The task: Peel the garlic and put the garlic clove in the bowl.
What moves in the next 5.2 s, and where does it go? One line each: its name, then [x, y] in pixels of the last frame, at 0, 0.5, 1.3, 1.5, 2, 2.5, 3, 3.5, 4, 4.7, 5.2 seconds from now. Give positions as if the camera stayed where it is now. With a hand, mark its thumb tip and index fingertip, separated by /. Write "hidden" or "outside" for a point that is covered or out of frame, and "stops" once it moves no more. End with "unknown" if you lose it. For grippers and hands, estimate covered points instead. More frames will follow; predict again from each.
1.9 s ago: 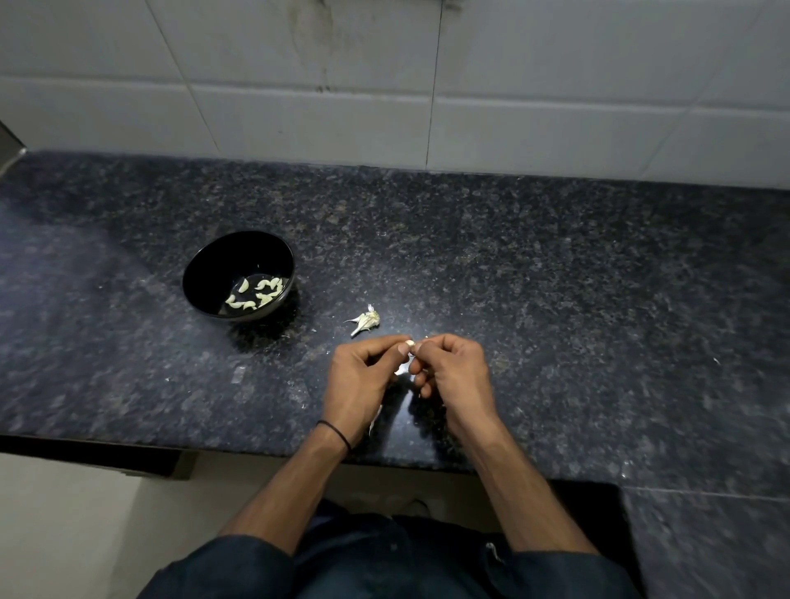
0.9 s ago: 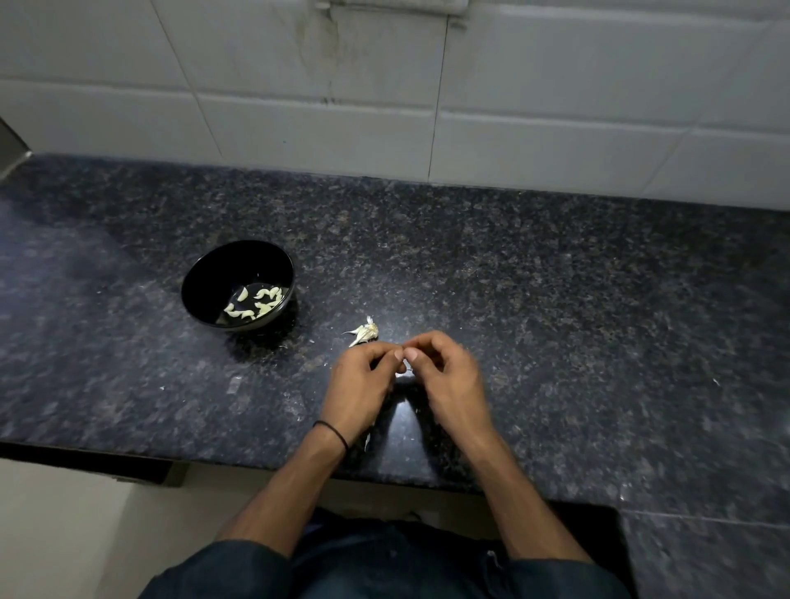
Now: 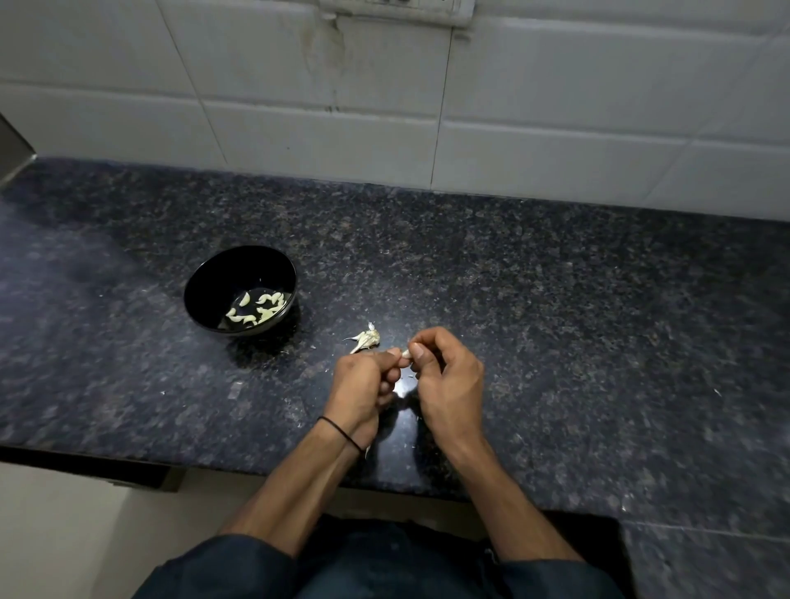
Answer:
left hand: [398, 355]/[407, 363] [384, 342]/[392, 359] [404, 345]/[409, 351] [404, 346]/[409, 351] [404, 347]/[414, 347] [393, 347]/[400, 352] [390, 349]/[393, 362] [401, 356]/[405, 361] [399, 355]/[401, 358] [406, 365]/[410, 364] [405, 365]/[405, 372]

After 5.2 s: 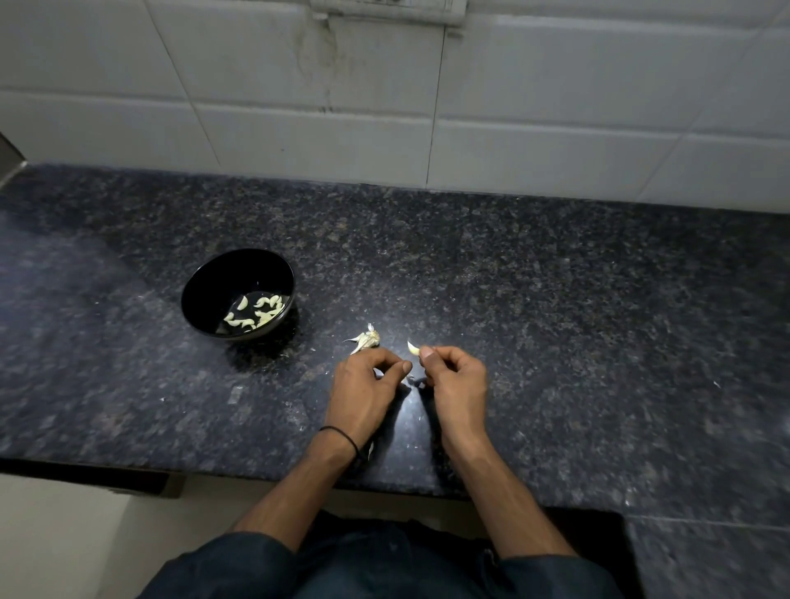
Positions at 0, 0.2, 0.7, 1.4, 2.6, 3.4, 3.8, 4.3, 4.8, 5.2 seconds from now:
garlic clove: [413, 350] [413, 350] [406, 359] [342, 374] [335, 373] stops
bits of garlic skin: hidden hidden hidden [356, 376] [356, 376] [350, 407] [342, 404] [327, 392] [297, 410] [292, 408]
left hand: [406, 365]/[406, 372] [402, 368]/[405, 369] [397, 364]/[405, 344] [340, 376]/[342, 375] [324, 411]/[320, 386] [324, 412]/[322, 392] [323, 409]/[320, 392] [322, 411]/[322, 393] [322, 414]/[323, 393] [323, 419]/[323, 394]
right hand: [425, 348]/[416, 355] [425, 349]/[416, 355] [415, 354]/[407, 363] [428, 394]/[395, 358] [389, 371]/[387, 357] [389, 429]/[378, 423] [387, 415]/[378, 410] [393, 404]/[382, 395] [381, 424]/[372, 417] [377, 423]/[370, 409]

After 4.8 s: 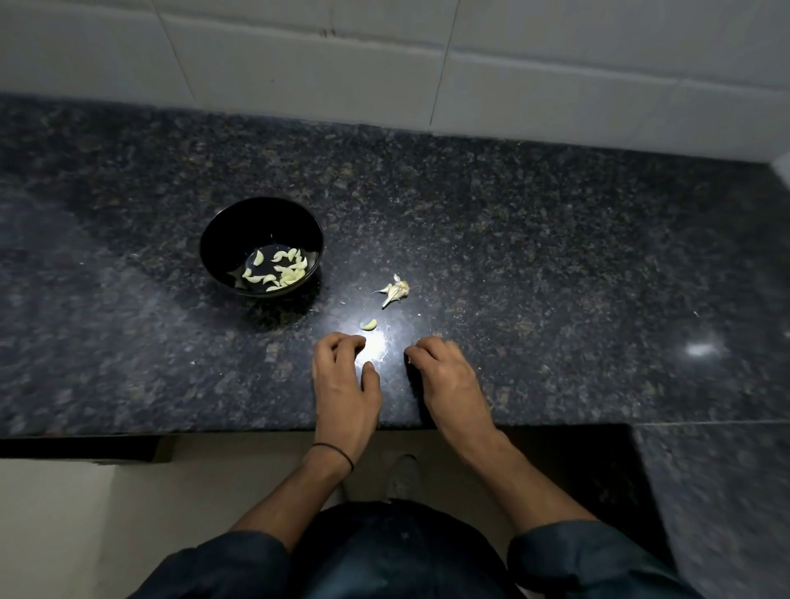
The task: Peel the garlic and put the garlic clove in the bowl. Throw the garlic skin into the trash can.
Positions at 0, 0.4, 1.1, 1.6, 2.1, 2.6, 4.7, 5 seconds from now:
bits of garlic skin: [409, 357] [399, 356] [384, 354] [386, 357] [370, 379] hidden outside outside
left hand: [367, 364]/[365, 344] [367, 369]/[366, 345] [363, 369]/[365, 346] [362, 370]/[366, 350] [364, 369]/[366, 349] [362, 371]/[366, 351] outside outside
right hand: [421, 369]/[413, 363] [417, 369]/[410, 356] [431, 376]/[414, 362] [431, 347]/[421, 338] [410, 403]/[399, 373] [411, 392]/[401, 374] outside outside

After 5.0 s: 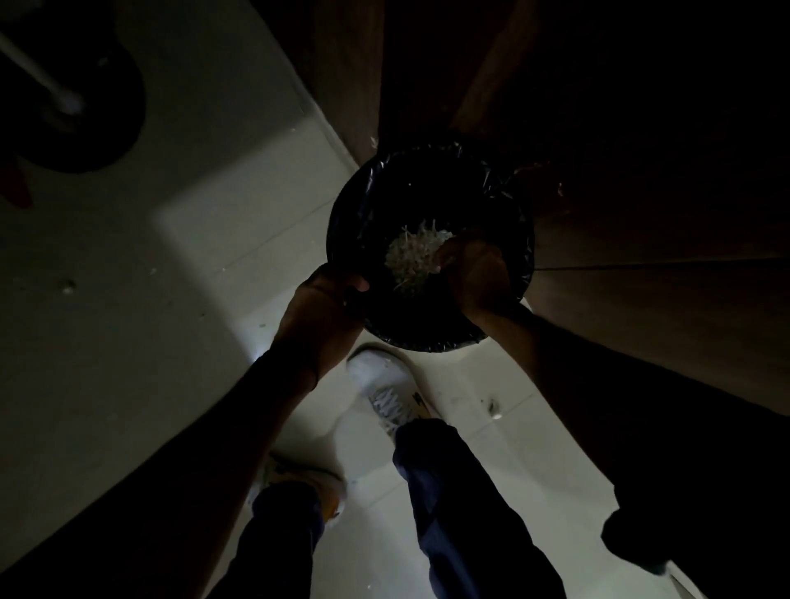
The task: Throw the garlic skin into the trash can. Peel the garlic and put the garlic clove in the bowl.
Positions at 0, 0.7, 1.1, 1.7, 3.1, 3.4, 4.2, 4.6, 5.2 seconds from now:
left hand: [357, 293]/[365, 284] [276, 398]/[318, 387] unknown
right hand: [455, 260]/[447, 270] [458, 297]/[448, 293] unknown

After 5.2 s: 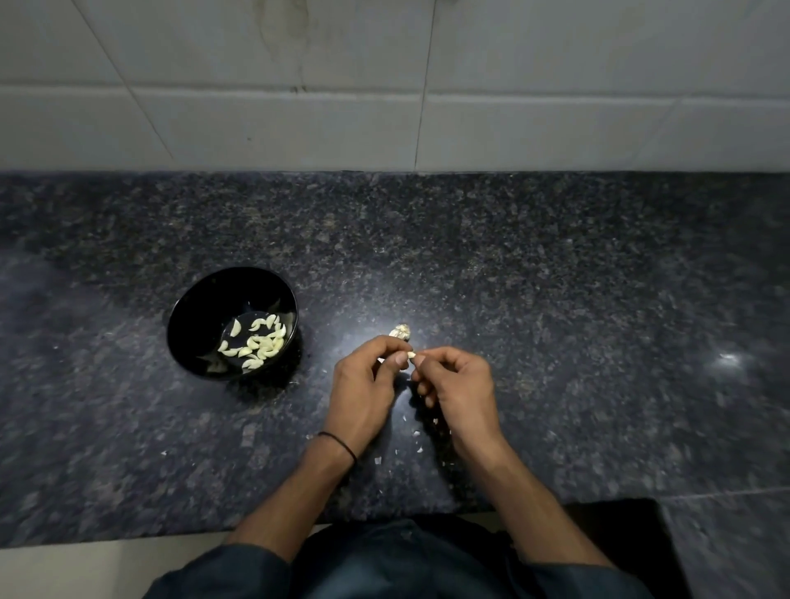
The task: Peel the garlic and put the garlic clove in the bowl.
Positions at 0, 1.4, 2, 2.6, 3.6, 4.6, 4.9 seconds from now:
small garlic clove: [411, 356] [422, 360] [422, 357] [457, 346] [428, 357] [368, 366] [364, 368]
small flakes of garlic skin: hidden hidden hidden [408, 375] hidden [433, 374] [418, 432]
left hand: [399, 356]/[411, 354] [413, 359]/[419, 366] [405, 355]/[405, 367] [396, 361]/[394, 374] [423, 359]/[429, 366] [368, 373]/[365, 374] [359, 378]/[362, 373]
right hand: [419, 357]/[413, 366] [432, 355]/[429, 367] [428, 355]/[423, 366] [465, 345]/[456, 353] [438, 354]/[430, 368] [443, 372]/[434, 359] [414, 436]/[416, 405]

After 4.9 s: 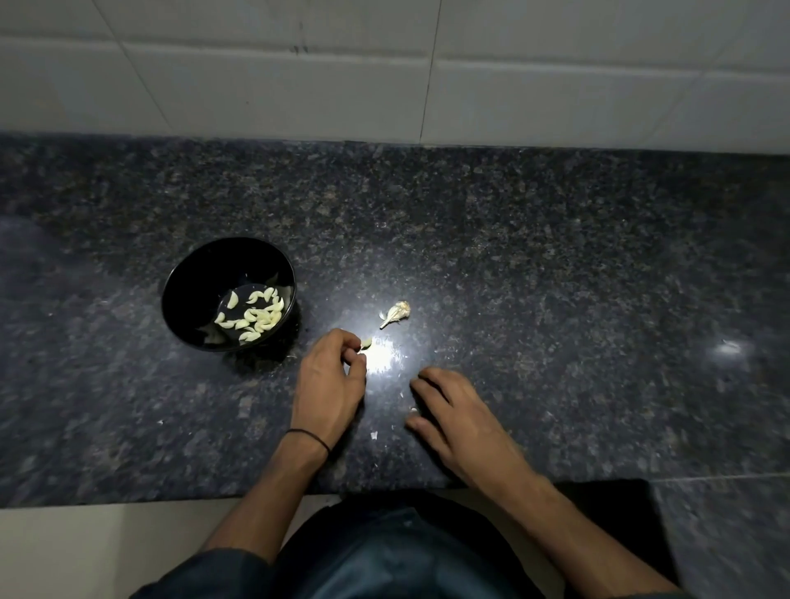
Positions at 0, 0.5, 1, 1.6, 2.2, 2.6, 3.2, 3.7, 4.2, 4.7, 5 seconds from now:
small flakes of garlic skin: [415, 409] [406, 396] [404, 387] [407, 398] [414, 362] [282, 290] [239, 293] [262, 288] [288, 299] [299, 305] [306, 306]
left hand: [357, 354]/[360, 349] [348, 380]/[350, 369] [354, 401]/[358, 391] [351, 398]/[359, 391] [311, 391]/[321, 388] [224, 399]/[225, 384] [221, 389]/[222, 381] [248, 385]/[248, 385] [210, 297]/[212, 290] [218, 292]/[217, 289] [213, 284]/[214, 288]
right hand: [411, 413]/[414, 382] [421, 403]/[410, 393] [425, 395]/[401, 375] [426, 415]/[406, 400] [416, 364]/[414, 352] [288, 294]/[284, 275] [251, 292]/[239, 292] [262, 280]/[264, 272] [288, 293]/[293, 282] [299, 299]/[305, 287] [304, 299]/[311, 289]

